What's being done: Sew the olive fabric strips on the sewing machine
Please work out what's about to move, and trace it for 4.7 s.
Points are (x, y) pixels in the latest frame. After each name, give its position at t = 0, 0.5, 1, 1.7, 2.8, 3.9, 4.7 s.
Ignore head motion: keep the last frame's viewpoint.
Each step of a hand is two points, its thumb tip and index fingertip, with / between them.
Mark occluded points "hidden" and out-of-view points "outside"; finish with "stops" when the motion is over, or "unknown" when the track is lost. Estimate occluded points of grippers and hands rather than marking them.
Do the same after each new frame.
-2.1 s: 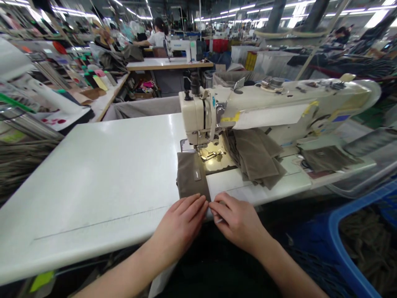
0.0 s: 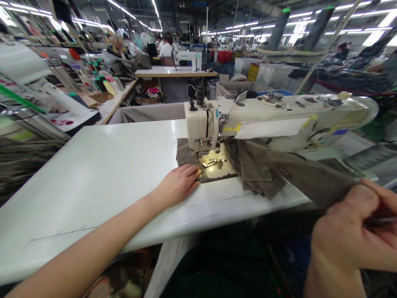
olive fabric strip with label: (187, 156) (185, 149) (184, 147) (149, 154) (148, 157) stops
olive fabric strip with label: (307, 176) hidden hidden (200, 245) (195, 198) (194, 195) (193, 192)
small dark thread snips: (380, 222) hidden hidden (250, 240) (236, 221) hidden hidden
left hand: (200, 182)/(202, 175) (199, 173)/(200, 166) (198, 169)/(200, 164) (174, 180)/(177, 173) (195, 165)/(192, 168) (195, 162)/(194, 165) (194, 160)/(193, 163)

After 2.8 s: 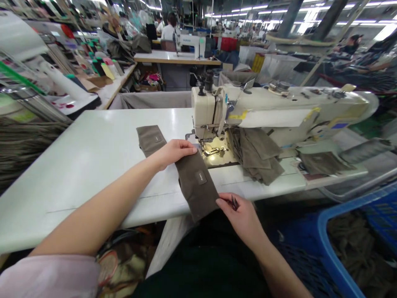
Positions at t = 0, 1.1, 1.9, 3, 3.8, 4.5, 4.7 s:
olive fabric strip with label: (197, 182) (196, 178) (195, 176) (194, 164) (193, 151) (191, 140) (190, 138)
left hand: (198, 151)/(195, 155) (197, 149)/(196, 153) (196, 147)/(195, 151) (204, 199)/(207, 189) (203, 180)/(206, 174) (201, 166)/(204, 162) (201, 162)/(202, 160)
right hand: (218, 198)/(216, 197) (217, 199)/(209, 198) (215, 196)/(209, 199) (217, 197)/(206, 192) (216, 183)/(206, 177) (272, 162)/(264, 155) (270, 159)/(262, 155)

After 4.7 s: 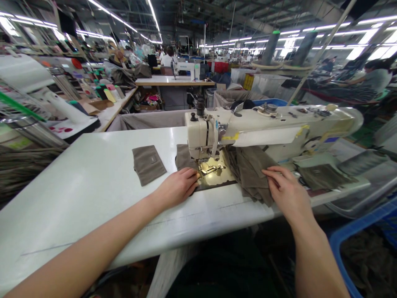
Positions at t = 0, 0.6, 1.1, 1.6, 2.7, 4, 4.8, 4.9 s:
olive fabric strip with label: (186, 160) (184, 155) (181, 153) (155, 156) (123, 169) stops
olive fabric strip with label: (254, 168) (254, 168) (283, 171) (236, 202) (193, 205) (193, 203) (192, 199) (192, 200)
small dark thread snips: hidden hidden (345, 207) (308, 221) (237, 217) hidden hidden hidden
left hand: (198, 183)/(200, 180) (197, 175)/(199, 172) (197, 174)/(198, 170) (166, 180)/(167, 167) (196, 171)/(193, 172) (196, 168)/(194, 173) stops
right hand: (270, 177)/(261, 172) (273, 172)/(266, 167) (326, 176)/(332, 168) (272, 189)/(268, 181) (216, 216)/(214, 214) (217, 224)/(209, 224) (215, 222)/(208, 224) (215, 221)/(208, 224)

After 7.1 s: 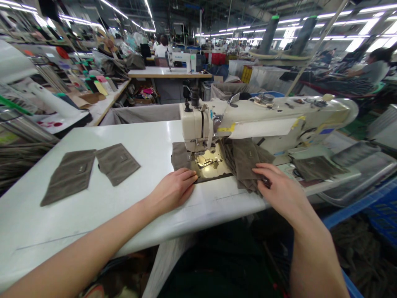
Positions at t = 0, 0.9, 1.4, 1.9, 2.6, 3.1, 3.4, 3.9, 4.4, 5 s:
olive fabric strip with label: (183, 160) (180, 150) (178, 147) (151, 153) (150, 156) stops
olive fabric strip with label: (247, 161) (267, 156) (253, 181) (233, 217) (204, 206) (193, 205) (193, 206) (191, 201) (189, 196) (189, 195)
small dark thread snips: hidden (309, 180) (302, 199) (291, 229) (251, 192) (243, 207) (228, 226) hidden hidden hidden
left hand: (194, 185)/(200, 180) (194, 169)/(196, 166) (192, 168)/(196, 165) (161, 177)/(166, 170) (187, 201)/(189, 200) (175, 178)/(178, 178) (188, 169)/(185, 173) (189, 166)/(188, 169) (190, 162)/(188, 165) (190, 162)/(188, 165)
right hand: (261, 179)/(251, 172) (302, 166)/(293, 154) unknown

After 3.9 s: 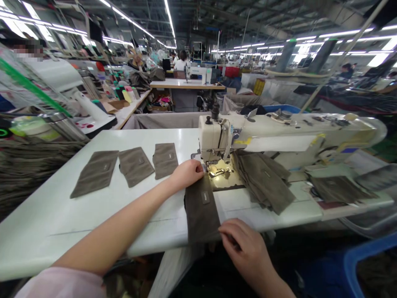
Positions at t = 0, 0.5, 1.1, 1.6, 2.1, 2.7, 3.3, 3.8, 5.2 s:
olive fabric strip with label: (202, 209) (200, 203) (200, 202) (199, 200) (199, 185) (200, 187) (199, 175) (197, 166) (192, 152)
left hand: (201, 173)/(200, 176) (203, 169)/(201, 172) (203, 169)/(200, 172) (202, 168)/(200, 170) (210, 201)/(209, 204) (208, 229)/(213, 220) (209, 211)/(212, 203) (208, 196)/(211, 190) (204, 177)/(207, 170)
right hand: (227, 232)/(218, 234) (221, 227)/(215, 230) (221, 227)/(216, 229) (222, 227)/(216, 229) (225, 235)/(213, 227) (222, 228)/(212, 221) (230, 208)/(221, 203) (273, 214)/(272, 196) unknown

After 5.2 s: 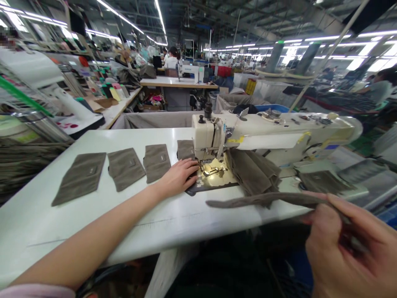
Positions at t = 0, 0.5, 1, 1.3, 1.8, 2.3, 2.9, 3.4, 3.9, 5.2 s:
olive fabric strip with label: (186, 152) (167, 156) stops
olive fabric strip with label: hidden (229, 193) (200, 217) (206, 229) (196, 203) (197, 207) (195, 203) (194, 201) (195, 199) (194, 184)
small dark thread snips: hidden (293, 234) (247, 230) (233, 220) (235, 227) (232, 232) hidden hidden hidden hidden
left hand: (198, 177)/(201, 169) (179, 174)/(181, 182) (195, 194)/(197, 189) (206, 201)/(206, 197) (197, 168)/(195, 172) (198, 172)/(196, 175) (197, 169)/(196, 172) (197, 168)/(195, 172) (197, 167)/(195, 171) (204, 221)/(208, 212)

